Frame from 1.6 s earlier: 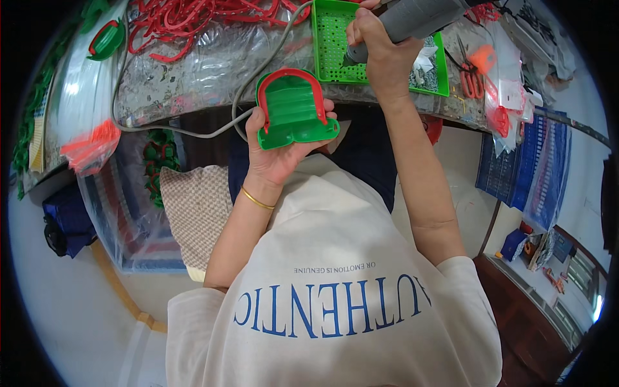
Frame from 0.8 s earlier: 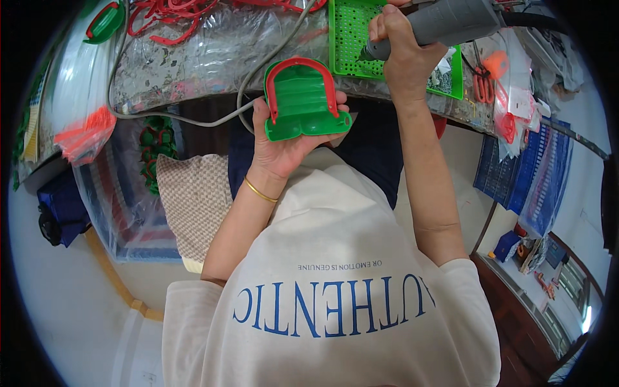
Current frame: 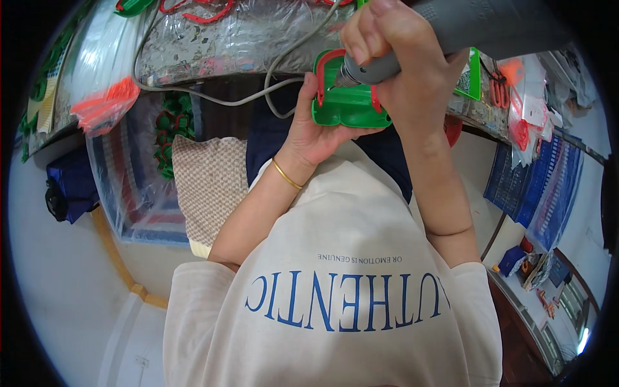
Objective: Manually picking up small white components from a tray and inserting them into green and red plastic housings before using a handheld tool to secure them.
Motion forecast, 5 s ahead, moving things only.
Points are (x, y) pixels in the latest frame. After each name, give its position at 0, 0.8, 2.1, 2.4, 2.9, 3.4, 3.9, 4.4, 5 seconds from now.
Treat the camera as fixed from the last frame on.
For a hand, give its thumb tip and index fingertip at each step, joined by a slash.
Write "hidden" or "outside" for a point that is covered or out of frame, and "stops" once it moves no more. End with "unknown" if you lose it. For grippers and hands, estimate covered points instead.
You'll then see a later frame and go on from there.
gray electric screwdriver: (455, 31) (437, 34) hidden hidden hidden hidden hidden hidden hidden
green jaw housing with red teeth: (348, 99) (344, 106) (108, 31) (100, 38) stops
green plastic jaw housing: hidden hidden hidden hidden hidden (326, 49) (272, 67) (262, 64) (320, 61)
left hand: (296, 70)/(357, 70) (307, 69)/(353, 67) (92, 26)/(90, 34) unknown
right hand: (372, 0)/outside (352, 16)/(350, 8) unknown

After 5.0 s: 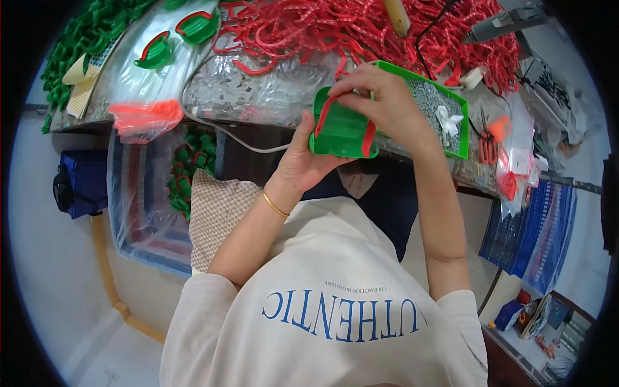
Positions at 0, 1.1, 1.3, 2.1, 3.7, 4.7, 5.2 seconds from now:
gray electric screwdriver: (505, 23) (505, 23) (505, 23) (505, 23) (509, 101) (457, 97) (457, 99)
green plastic jaw housing: (342, 126) (365, 146) (365, 147) (365, 147) (383, 180) (373, 172) (370, 171)
red U-shaped teeth strip: (340, 101) (372, 128) (373, 128) (368, 126) (390, 157) (378, 150) (374, 149)
left hand: (304, 107)/(348, 104) (363, 157)/(360, 107) (363, 158)/(357, 109) (362, 152)/(357, 113) (365, 159)/(398, 168) (352, 150)/(389, 162) (349, 149)/(385, 159)
right hand: (345, 99)/(337, 90) (384, 134)/(382, 128) (385, 134)/(384, 127) (384, 136)/(385, 129) (537, 83)/(507, 47) (418, 85)/(422, 81) (418, 87)/(425, 83)

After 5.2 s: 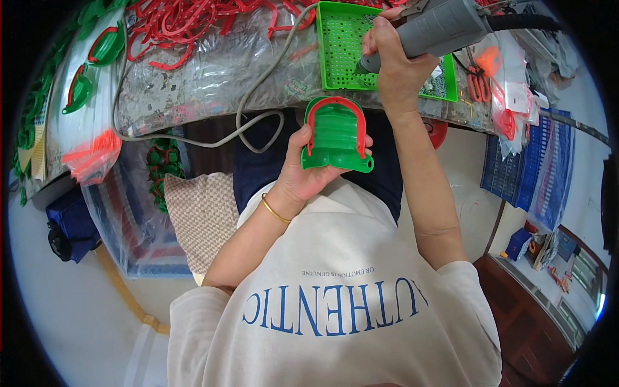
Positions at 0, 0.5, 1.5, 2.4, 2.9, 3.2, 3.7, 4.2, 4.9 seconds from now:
gray electric screwdriver: (433, 30) (446, 38) (448, 83) (404, 24) (405, 27) (452, 61) (458, 122) (442, 136) (478, 152)
green plastic jaw housing: (336, 136) (336, 135) (337, 138) (325, 134) (321, 133) (318, 130) (318, 131) (317, 132) (317, 136)
red U-shaped teeth strip: (336, 108) (336, 106) (336, 108) (324, 105) (319, 104) (316, 100) (316, 101) (315, 102) (316, 107)
left hand: (303, 118)/(353, 116) (303, 118)/(354, 115) (307, 128)/(343, 102) (290, 121)/(335, 104) (284, 117)/(339, 111) (282, 115)/(335, 110) (280, 116)/(332, 108) (280, 118)/(332, 109) (290, 121)/(334, 110)
right hand: (375, 22)/(383, 15) (438, 34)/(439, 22) (381, 56)/(383, 43) (347, 18)/(353, 10) (351, 21)/(358, 12) (399, 23)/(405, 5) (392, 85)/(395, 57) (382, 107)/(389, 79) (455, 127)/(439, 84)

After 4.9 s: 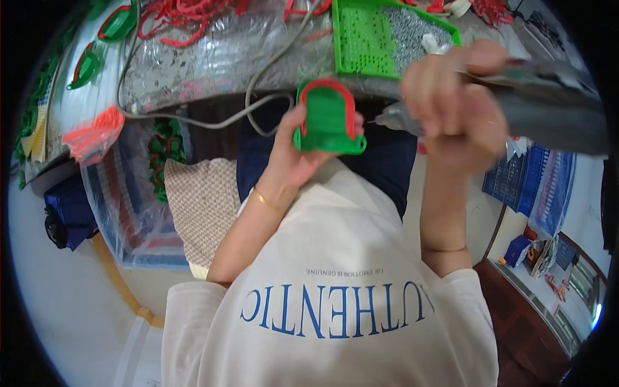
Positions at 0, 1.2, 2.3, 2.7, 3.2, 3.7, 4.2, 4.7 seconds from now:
gray electric screwdriver: (508, 108) (437, 18) (425, 56) (426, 70) (434, 74) hidden (540, 25) hidden
green plastic jaw housing: (327, 120) (322, 118) (331, 128) (329, 134) (334, 136) (222, 95) (82, 44) (85, 60)
red U-shaped teeth strip: (327, 90) (322, 87) (310, 99) (309, 103) (313, 104) (208, 56) (77, 35) (79, 51)
left hand: (301, 101)/(345, 96) (280, 96)/(327, 79) (290, 97)/(340, 90) (287, 100)/(339, 93) (302, 97)/(343, 93) (183, 80)/(236, 56) (74, 49)/(77, 47) outside
right hand: (477, 99)/(462, 53) (381, 3)/outside (328, 47)/(339, 26) (323, 58)/(333, 35) (336, 82)/(327, 56) unknown

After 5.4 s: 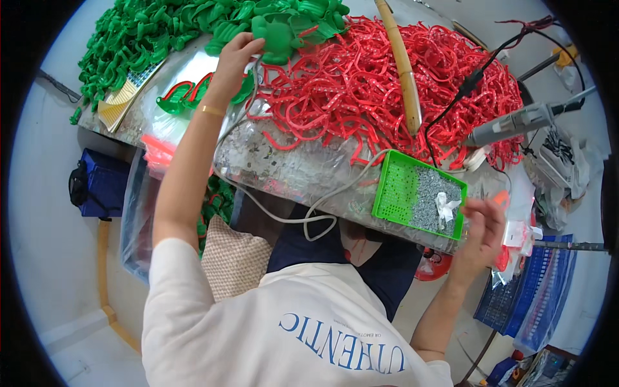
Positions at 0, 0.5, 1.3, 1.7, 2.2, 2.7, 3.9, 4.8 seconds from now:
green plastic jaw housing: (275, 39) (325, 178) (313, 221) (317, 228) (328, 239) (333, 229) (392, 225) (401, 222)
red U-shaped teeth strip: hidden hidden hidden hidden hidden (365, 147) (395, 202) (409, 206)
left hand: (259, 40)/(264, 39) (315, 192)/(322, 187) (293, 194)/(326, 191) (285, 205)/(318, 195) (294, 215)/(332, 206) (303, 206)/(344, 209) (373, 201)/(405, 205) (396, 226)/(396, 186)
right hand: (483, 216)/(490, 201) (333, 199)/(333, 168) (354, 157)/(364, 146) (367, 134)/(373, 131) (368, 121)/(370, 120) (369, 145)/(372, 139) (414, 226)/(424, 212) (418, 216)/(417, 215)

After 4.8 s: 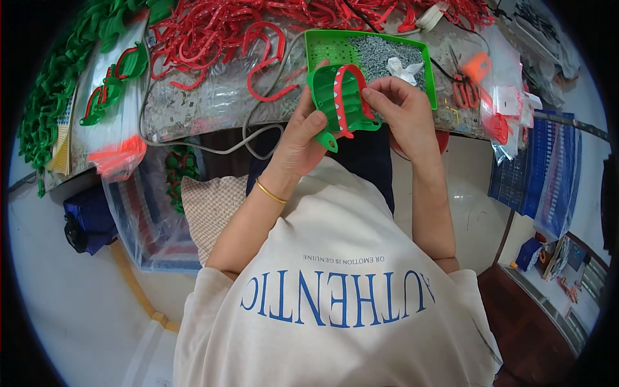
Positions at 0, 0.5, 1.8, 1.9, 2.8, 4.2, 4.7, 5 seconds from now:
gray electric screwdriver: hidden hidden hidden hidden hidden outside (440, 30) (409, 41)
green plastic jaw housing: (339, 104) (347, 108) (334, 113) (330, 116) (324, 121) (344, 154) (330, 151) (330, 148)
red U-shaped teeth strip: (349, 83) (346, 83) (332, 88) (333, 88) (331, 96) (347, 131) (331, 125) (332, 123)
left hand: (322, 112)/(324, 66) (341, 119)/(330, 69) (314, 123)/(325, 78) (319, 126)/(326, 78) (330, 136)/(324, 79) (316, 145)/(350, 116) (298, 139)/(348, 135) (298, 137)/(348, 132)
right hand: (365, 91)/(364, 91) (365, 94)/(365, 95) (355, 106)/(358, 100) (342, 116)/(342, 108) (333, 129)/(329, 110) outside (399, 18)/(390, 10) (357, 37)/(361, 31)

